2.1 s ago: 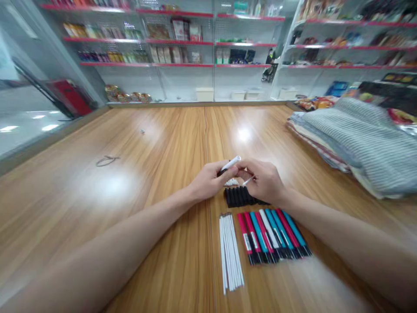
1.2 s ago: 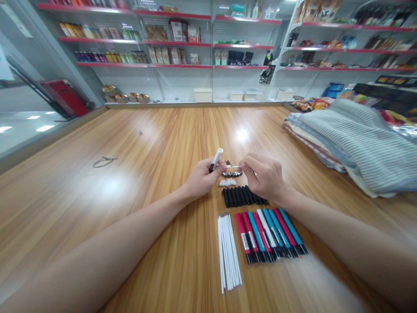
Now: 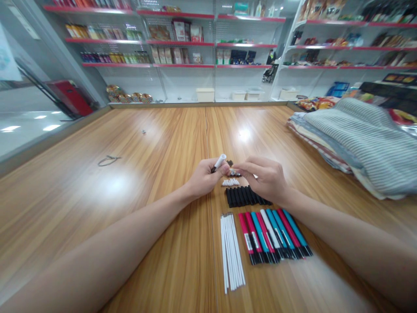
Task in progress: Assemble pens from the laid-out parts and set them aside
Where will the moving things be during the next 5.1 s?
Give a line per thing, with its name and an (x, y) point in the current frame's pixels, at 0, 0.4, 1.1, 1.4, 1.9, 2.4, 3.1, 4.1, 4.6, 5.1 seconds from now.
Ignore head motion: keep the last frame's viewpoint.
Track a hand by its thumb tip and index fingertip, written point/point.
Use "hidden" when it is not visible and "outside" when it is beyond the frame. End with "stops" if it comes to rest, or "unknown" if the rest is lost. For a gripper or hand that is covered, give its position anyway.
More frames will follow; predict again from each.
white pen barrel: (219, 163) (220, 164) (222, 159) (224, 163) (225, 164) (227, 167) (209, 143) (231, 168) (226, 168) (229, 171)
white ink refill: (246, 173) (248, 173) (255, 163) (254, 165) (253, 169) (234, 150) (206, 120) (253, 173) (295, 161) (278, 170)
left hand: (231, 167)/(226, 176) (231, 166)/(229, 173) (226, 164)/(216, 171) (228, 168)/(215, 173) (227, 169)/(213, 171) (232, 174)/(217, 170) (214, 149)/(218, 161) (232, 172)/(235, 171) (228, 172)/(232, 171) (230, 173)/(235, 174)
right hand: (240, 172)/(234, 168) (239, 172)/(235, 166) (247, 161)/(244, 155) (246, 164)/(241, 158) (245, 166)/(239, 161) (247, 173)/(236, 151) (243, 176)/(233, 171) (242, 175)/(236, 169) (281, 164)/(268, 161) unknown

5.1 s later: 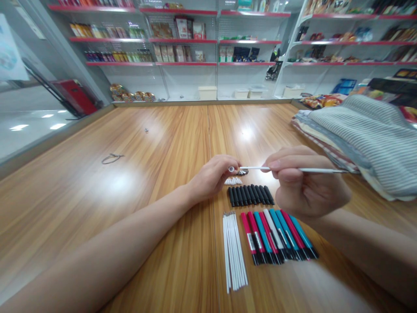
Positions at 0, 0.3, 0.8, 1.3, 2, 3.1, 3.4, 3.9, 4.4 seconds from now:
white pen barrel: (231, 170) (233, 170) (231, 170) (232, 170) (231, 160) (224, 161) hidden hidden hidden
white ink refill: (283, 169) (273, 174) (265, 180) (239, 176) (237, 157) (231, 156) stops
left hand: (233, 172)/(237, 172) (233, 174)/(239, 171) (233, 173)/(237, 172) (234, 176)/(238, 171) (231, 168)/(235, 163) (224, 161)/(222, 164) stops

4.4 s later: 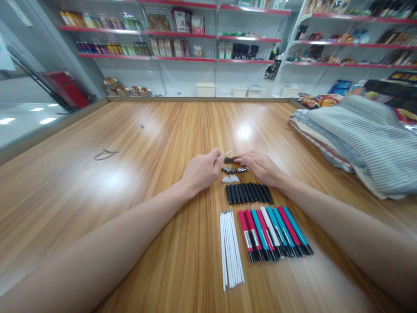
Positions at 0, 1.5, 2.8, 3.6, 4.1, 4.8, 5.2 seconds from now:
white ink refill: (228, 152) (228, 152) (232, 159) (234, 162) (237, 163) stops
left hand: (221, 158)/(218, 161) (221, 157)/(220, 163) (225, 163)/(223, 166) (228, 166)/(227, 166) (232, 170)/(234, 165) stops
right hand: (244, 159)/(234, 162) (244, 157)/(240, 163) (249, 157)/(244, 153) (246, 163)/(242, 157) (245, 164)/(239, 157) (245, 164)/(239, 154) (246, 165)/(242, 152)

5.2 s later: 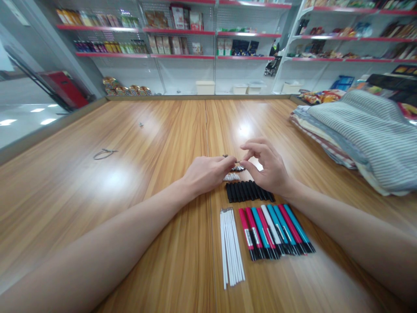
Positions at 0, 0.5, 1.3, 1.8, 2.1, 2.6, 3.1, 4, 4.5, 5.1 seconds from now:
black pen grip section: (271, 196) (271, 196) (271, 196) (271, 196) (272, 193) (275, 177) (256, 147) (247, 156) (236, 160) (235, 162)
left hand: (233, 168)/(232, 164) (231, 164)/(225, 167) (230, 164)/(223, 168) (228, 164)/(222, 169) (228, 164)/(221, 170) (228, 164)/(222, 169) (229, 164)/(222, 169) (228, 164)/(221, 168) (232, 166)/(233, 161) (233, 168)/(229, 167)
right hand: (247, 162)/(243, 149) (255, 151)/(254, 143) (256, 175)/(265, 177) (260, 183)/(274, 182) (264, 185)/(275, 187) (274, 171)/(274, 172) (263, 148)/(263, 147) (256, 158)/(255, 154) (246, 162)/(243, 158) (243, 164)/(243, 163)

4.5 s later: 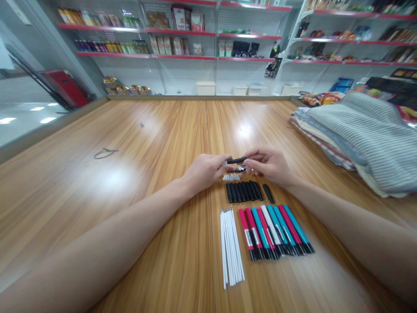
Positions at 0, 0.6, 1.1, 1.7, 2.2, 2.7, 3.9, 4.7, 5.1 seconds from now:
left hand: (232, 167)/(234, 161) (233, 169)/(229, 168) (234, 170)/(231, 166) (234, 171)/(233, 167) (235, 171)/(234, 166) (232, 170)/(231, 168) stops
right hand: (246, 163)/(243, 158) (243, 165)/(243, 163) (243, 165)/(243, 167) (241, 168)/(240, 168) (242, 170)/(240, 169) (241, 170)/(240, 167) (241, 170)/(241, 165) (243, 166)/(248, 169) (242, 169)/(241, 166)

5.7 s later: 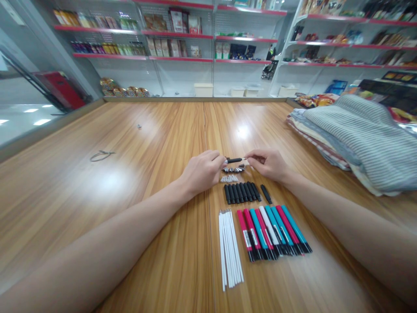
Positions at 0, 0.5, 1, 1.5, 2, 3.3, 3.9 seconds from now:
right hand: (249, 160)/(245, 161) (246, 162)/(244, 162) (249, 161)/(248, 162) (253, 154)/(246, 154) (251, 153)/(249, 151) (242, 162)/(242, 159) (244, 165)/(241, 164)

